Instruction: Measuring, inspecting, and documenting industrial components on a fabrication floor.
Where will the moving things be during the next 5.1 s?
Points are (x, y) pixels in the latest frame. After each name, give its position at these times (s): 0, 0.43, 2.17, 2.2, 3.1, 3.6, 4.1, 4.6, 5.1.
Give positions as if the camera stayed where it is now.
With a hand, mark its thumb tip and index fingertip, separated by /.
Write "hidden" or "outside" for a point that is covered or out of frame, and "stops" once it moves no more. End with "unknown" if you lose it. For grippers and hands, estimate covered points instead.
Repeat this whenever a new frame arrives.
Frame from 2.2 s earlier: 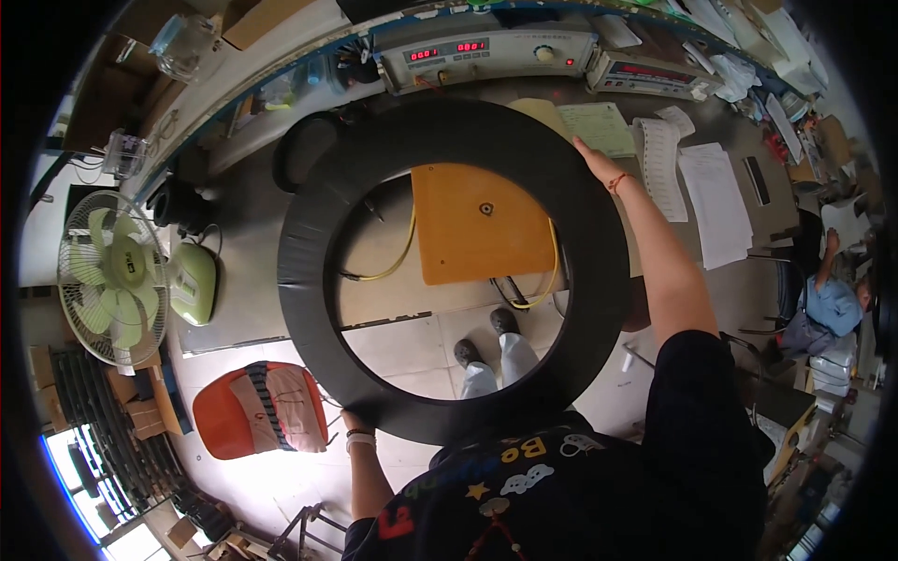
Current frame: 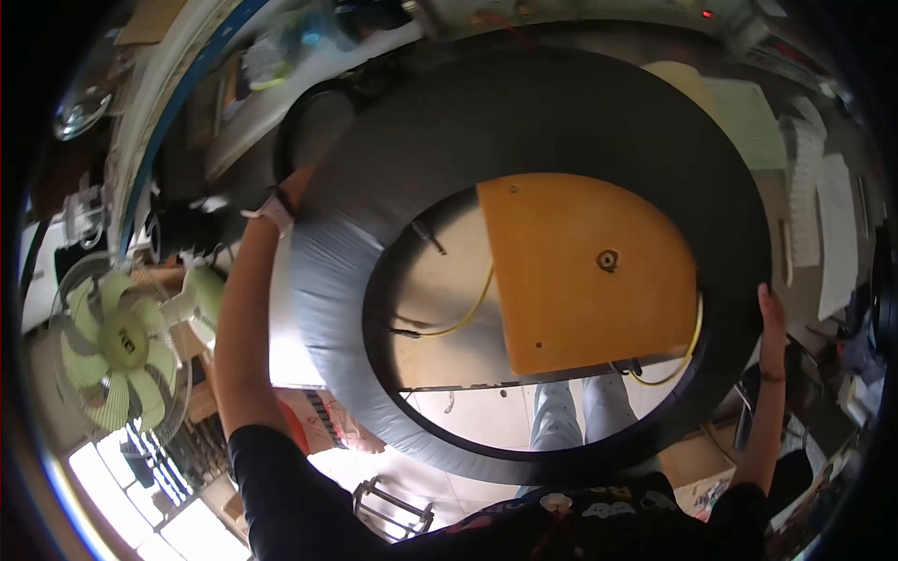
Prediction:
large black ring coil: (732, 266) (724, 268) (739, 197) (745, 190) (673, 311) (647, 314) (665, 279) (697, 275) (726, 282)
black probe cable: (428, 236) hidden (562, 221) (567, 218) (455, 248) stops
left hand: (326, 180)/(336, 169) (187, 194)/(183, 179) (419, 463)/(427, 448) (419, 462)/(428, 447) (403, 469)/(417, 456) (401, 473)/(415, 462) (403, 467)/(418, 455) (406, 460)/(419, 446) (406, 454)/(418, 437)
right hand: (763, 290)/(758, 292) (744, 267)/(742, 281) (599, 267)/(612, 259) (597, 264)/(612, 256) (740, 406)/(724, 392) (749, 403)/(735, 387) (742, 385)/(728, 370) (733, 378)/(718, 364) (727, 370)/(713, 355)

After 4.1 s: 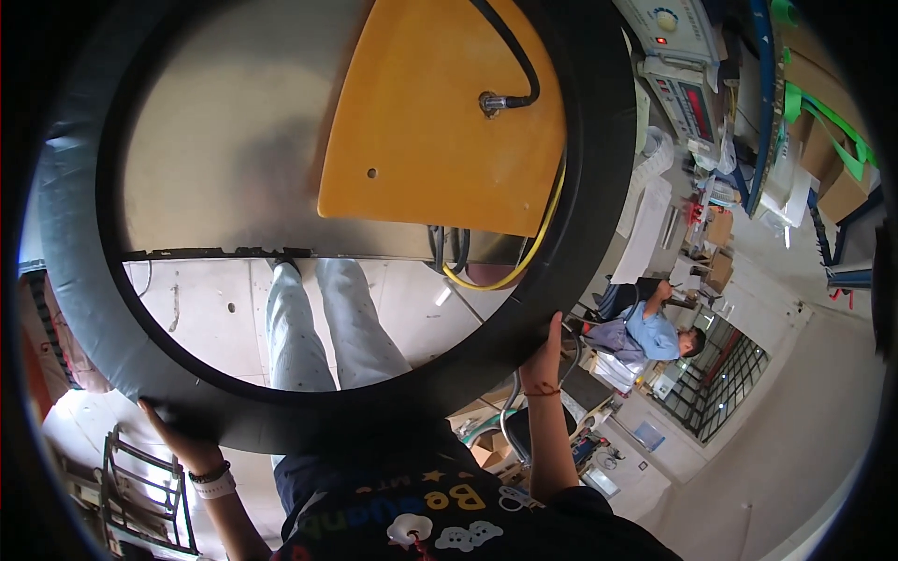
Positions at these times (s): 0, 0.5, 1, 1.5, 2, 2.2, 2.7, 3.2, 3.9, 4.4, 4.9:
large black ring coil: (600, 154) (606, 179) (604, 215) (595, 252) (608, 264) (609, 268) (583, 241) (558, 240) (576, 180) stops
white pen: (610, 211) (610, 211) (610, 211) (610, 211) (610, 211) (610, 211) (610, 211) (610, 211) (610, 211) (610, 211) (648, 220)
left hand: (143, 402)/(155, 382) (143, 391)/(155, 367) (143, 380)/(154, 352) (126, 396)/(141, 365) (96, 388)/(114, 353) (74, 379)/(94, 341) (66, 334)/(82, 303) (74, 350)/(67, 331) (619, 320)/(632, 303) (617, 243)/(621, 227) (636, 252)/(639, 240)
right hand: (561, 315)/(537, 300) (546, 308)/(523, 293) (535, 301)/(514, 285) (549, 318)/(516, 321) (539, 339)/(502, 332) (523, 343)/(481, 341) (496, 340)/(457, 332) (496, 343)/(458, 330) (550, 335)/(550, 324) (616, 256)/(618, 251) (646, 265)/(657, 250)

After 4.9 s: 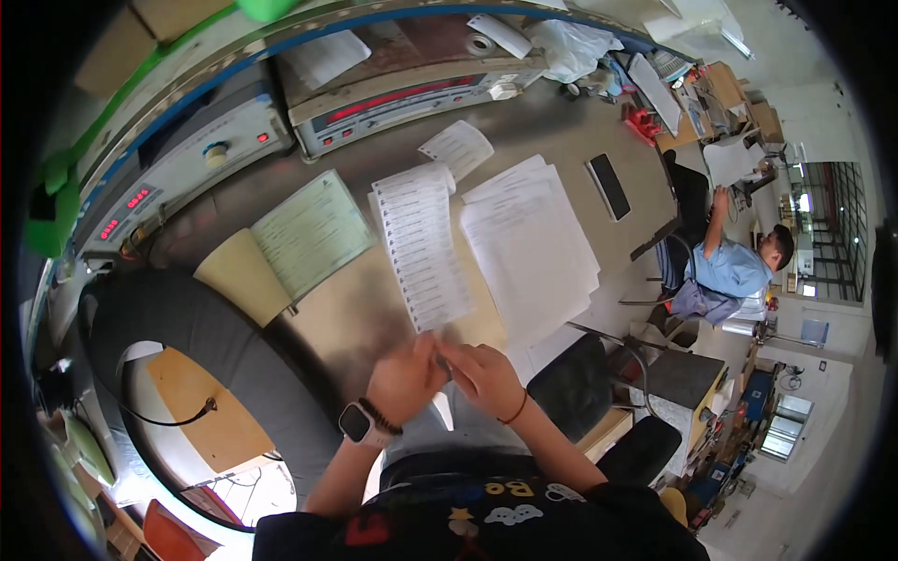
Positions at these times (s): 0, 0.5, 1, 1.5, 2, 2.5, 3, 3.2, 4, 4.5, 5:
white pen: (468, 280) (538, 233) (489, 199) (496, 201) (494, 201) (493, 202) (500, 196) (491, 198) (498, 193) (492, 202) (496, 204)
left hand: (429, 361)/(421, 346) (386, 373)/(370, 351) (385, 380)/(368, 357) (382, 382)/(360, 365) (379, 384)/(359, 369) (381, 381)/(359, 363) (389, 555)/outside (337, 505)/(305, 491) (325, 471)/(319, 440) (320, 405)/(328, 376) (370, 349)/(358, 340)
right hand: (456, 363)/(445, 345) (512, 218)/(510, 205) (484, 189)/(480, 176) (489, 189)/(483, 175) (489, 192)/(482, 176) (489, 192)/(484, 177) (497, 187)/(490, 174) (487, 191)/(481, 178) (491, 187)/(486, 175) (487, 196)/(484, 178) (491, 194)/(486, 177)

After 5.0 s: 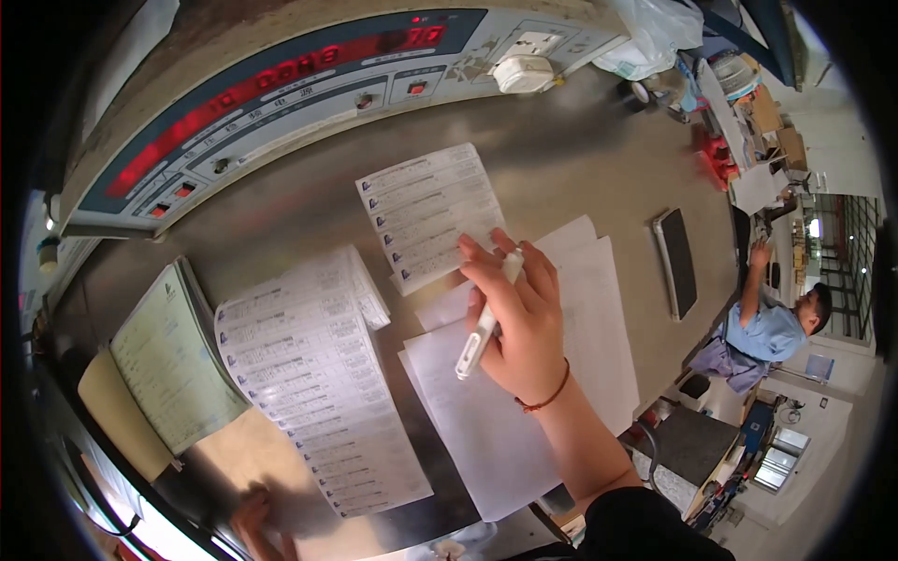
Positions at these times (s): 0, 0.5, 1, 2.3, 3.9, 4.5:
white pen: (488, 316) (493, 315) (489, 315) (559, 449) (554, 451) (562, 450)
small label sheet: (431, 216) (427, 218) (434, 217) (451, 205) stops
round tester knob: (48, 255) (48, 255) (48, 255) (48, 255) hidden (61, 198)
left hand: (278, 527)/(265, 503) (304, 535)/(280, 510) (301, 528)/(285, 504) (406, 494)/(382, 466) (89, 204)/(72, 198) unknown
right hand: (481, 298)/(473, 267) (485, 294)/(471, 260) (482, 294)/(470, 268) (557, 434)/(563, 427) stops

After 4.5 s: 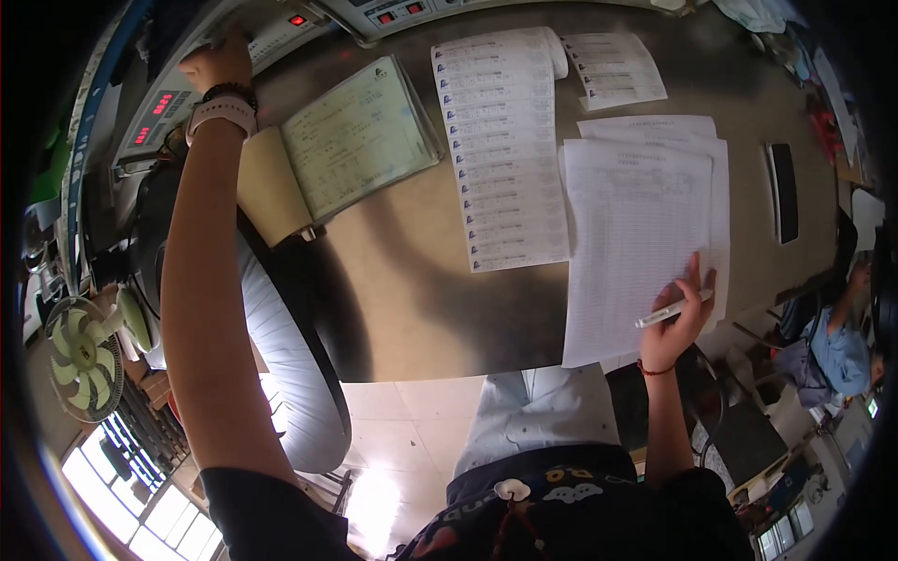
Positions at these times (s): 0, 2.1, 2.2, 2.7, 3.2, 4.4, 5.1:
round tester knob: (232, 36) (253, 44) stops
left hand: (235, 28)/(189, 56) (247, 36)/(253, 54) stops

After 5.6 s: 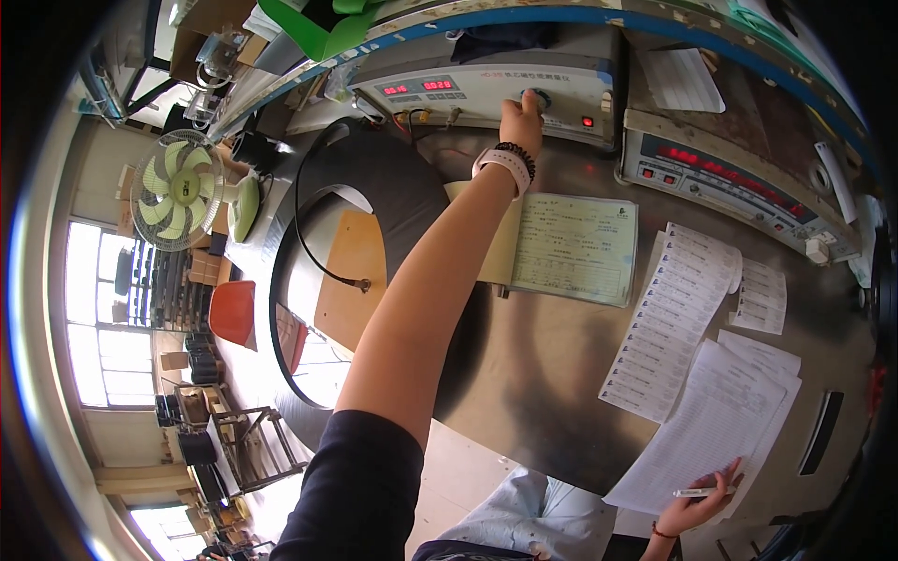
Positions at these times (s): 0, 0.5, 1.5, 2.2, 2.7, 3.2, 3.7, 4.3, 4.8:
white pen: (703, 492) (698, 494) (769, 441) (770, 453) (739, 488) (754, 425) (743, 427) stops
left hand: (528, 89)/(530, 109) (531, 145)/(539, 137) (633, 482)/(659, 464) (659, 486)/(684, 464) (677, 493)/(705, 493) (661, 482)/(683, 461) stops
right hand: (710, 484)/(717, 477) (711, 484)/(724, 477) (764, 420)/(758, 422) (758, 431)/(764, 431) (759, 460)/(755, 447) (743, 396)/(749, 408) (735, 391)/(736, 414) stops

